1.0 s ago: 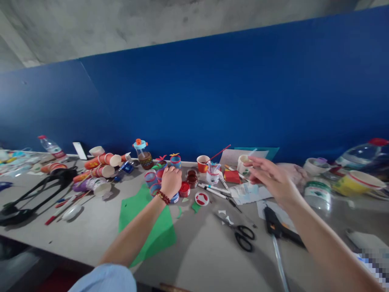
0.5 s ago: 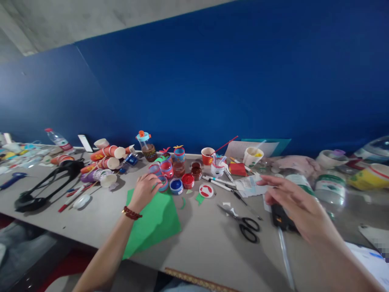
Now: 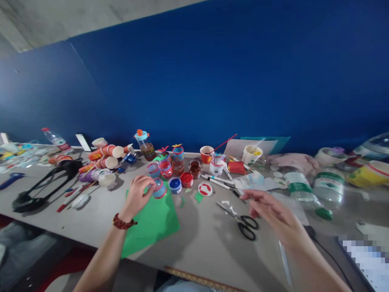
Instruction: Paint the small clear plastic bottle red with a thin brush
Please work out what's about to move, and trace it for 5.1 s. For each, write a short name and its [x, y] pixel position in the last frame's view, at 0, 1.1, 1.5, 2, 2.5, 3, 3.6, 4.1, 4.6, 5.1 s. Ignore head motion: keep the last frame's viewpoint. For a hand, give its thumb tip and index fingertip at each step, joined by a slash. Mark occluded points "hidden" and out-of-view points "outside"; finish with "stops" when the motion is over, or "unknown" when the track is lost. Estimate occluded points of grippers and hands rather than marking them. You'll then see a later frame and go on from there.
small plastic bottle piece painted red and blue: [159, 189] [216, 215] [215, 214] [214, 213] [214, 213] [208, 211] [204, 214] stops
black-handled scissors: [239, 221] [239, 221] [239, 221] [239, 221] [239, 221] [239, 221] [235, 216] [247, 212] stops
left hand: [156, 184]/[157, 187] [212, 223]/[208, 196] [208, 219]/[207, 197] [206, 217]/[205, 195] [207, 215]/[203, 195] [208, 219]/[199, 192] [205, 220]/[199, 193] [207, 223]/[197, 194] [207, 221]/[197, 193] [207, 222]/[201, 195]
right hand: [251, 200]/[243, 194] [219, 220]/[220, 197] [223, 216]/[223, 195] [219, 218]/[222, 195] [219, 216]/[222, 194] [226, 216]/[229, 200] [244, 220]/[235, 216] [236, 222]/[227, 214] [228, 216]/[220, 210] [227, 217]/[220, 213]

